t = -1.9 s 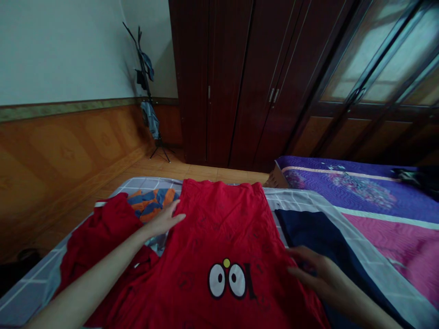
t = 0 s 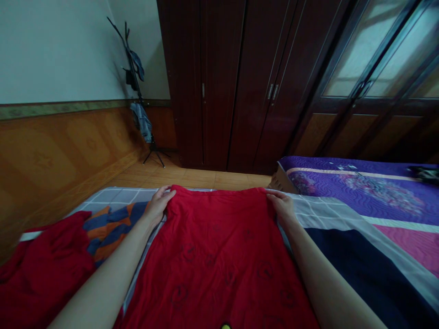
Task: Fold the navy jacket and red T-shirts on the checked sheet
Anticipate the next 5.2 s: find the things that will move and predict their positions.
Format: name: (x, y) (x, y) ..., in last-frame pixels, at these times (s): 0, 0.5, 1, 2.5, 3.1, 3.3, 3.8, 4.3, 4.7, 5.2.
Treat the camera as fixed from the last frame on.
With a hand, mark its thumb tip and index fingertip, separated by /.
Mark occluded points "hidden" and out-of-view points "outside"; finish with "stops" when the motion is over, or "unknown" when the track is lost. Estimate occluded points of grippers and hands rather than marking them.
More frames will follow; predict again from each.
red T-shirt with cartoon eyes: (221, 272) (220, 274) (220, 274) (218, 272) (221, 271) (221, 272) (222, 277) (218, 279) (218, 279) (218, 295)
crumpled red garment with white label: (45, 270) (45, 270) (45, 270) (45, 270) (45, 270) (45, 270) (45, 270) outside outside outside
orange and blue striped garment: (113, 228) (113, 228) (113, 228) (113, 228) (113, 228) (113, 228) (113, 228) (113, 228) (101, 243) (97, 247)
left hand: (178, 192)/(175, 187) (179, 199)/(177, 190) (172, 193)/(168, 192) (169, 196)/(166, 196) (182, 202)/(184, 194) (180, 202)/(179, 192) (158, 232)/(161, 216) outside (101, 286)/(133, 262) outside
right hand: (266, 194)/(264, 193) (261, 201)/(259, 193) (269, 195)/(266, 194) (271, 194)/(269, 193) (247, 204)/(247, 200) (246, 205)/(248, 195) stops

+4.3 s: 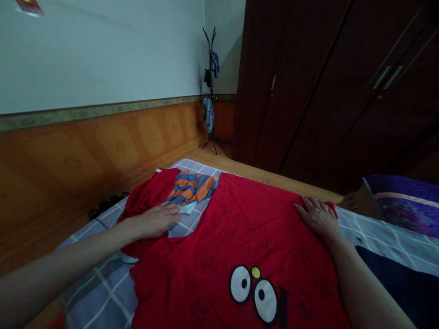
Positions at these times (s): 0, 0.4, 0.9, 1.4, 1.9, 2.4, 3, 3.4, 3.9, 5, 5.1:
red T-shirt with cartoon eyes: (252, 251) (253, 251) (254, 253) (253, 250) (253, 250) (246, 255) (245, 273) (247, 276) (247, 265) (253, 267) (253, 267)
crumpled red garment with white label: (145, 206) (138, 210) stops
left hand: (168, 224)/(178, 225) (186, 210)/(201, 207) (176, 249)/(171, 254) (183, 239)/(190, 233) (191, 223)/(198, 212) outside outside outside (328, 323)/(331, 315) (361, 279)/(364, 282) (366, 287)/(367, 286)
right hand: (296, 205)/(302, 198) (296, 204)/(302, 198) (296, 204)/(301, 198) (295, 205)/(301, 198) (296, 205)/(302, 198) (296, 205)/(298, 199) outside outside outside outside outside

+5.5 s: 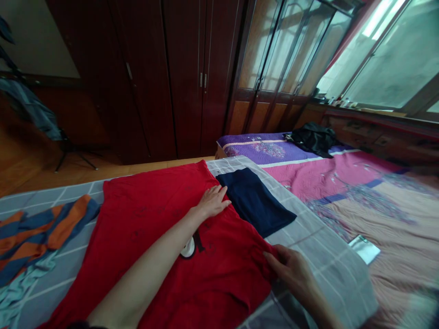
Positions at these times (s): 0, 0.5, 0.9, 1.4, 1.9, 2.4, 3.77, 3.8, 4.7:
left hand: (230, 201)/(228, 188) (255, 301)/(259, 296) (244, 271)/(252, 258) (245, 272)/(251, 247) (249, 287)/(263, 269) (244, 275)/(254, 244) (240, 261)/(246, 234) (239, 257)/(245, 231) (246, 227)/(246, 216)
right hand: (265, 250)/(267, 259) (266, 250)/(264, 252) (258, 284)/(247, 276) (258, 238)/(257, 245) (264, 228)/(267, 245) (259, 227)/(260, 239) (262, 221)/(262, 226) (263, 225)/(262, 227) (267, 260)/(259, 252)

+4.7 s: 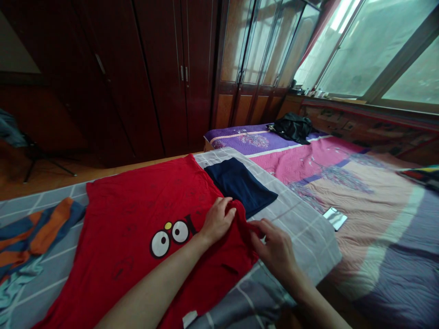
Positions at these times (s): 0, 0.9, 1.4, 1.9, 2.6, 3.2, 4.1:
red T-shirt with cartoon eyes: (160, 222) (160, 223) (160, 224) (160, 223) (159, 223) (160, 223) (152, 228)
left hand: (234, 208)/(234, 200) (227, 207)/(228, 200) (221, 213)/(228, 196) (225, 210)/(229, 198) (226, 212)/(234, 204) (223, 208)/(232, 205) (187, 205)/(190, 184)
right hand: (253, 232)/(246, 228) (258, 250)/(251, 247) (258, 254)/(251, 250) (251, 248)/(242, 238) (244, 247)/(251, 256) (248, 246)/(243, 247) unknown

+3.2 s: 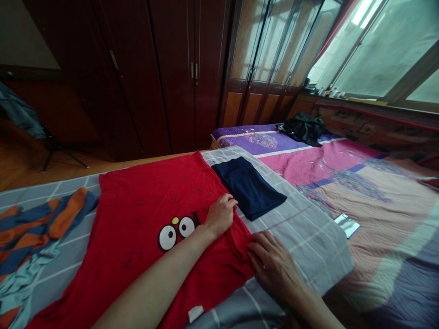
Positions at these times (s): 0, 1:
left hand: (231, 207)/(240, 205) (196, 201)/(199, 181)

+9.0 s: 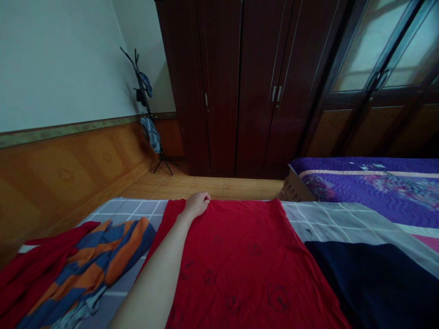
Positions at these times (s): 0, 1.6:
red T-shirt with cartoon eyes: (233, 274) (224, 271)
left hand: (207, 201)/(209, 202) (228, 206)/(228, 205)

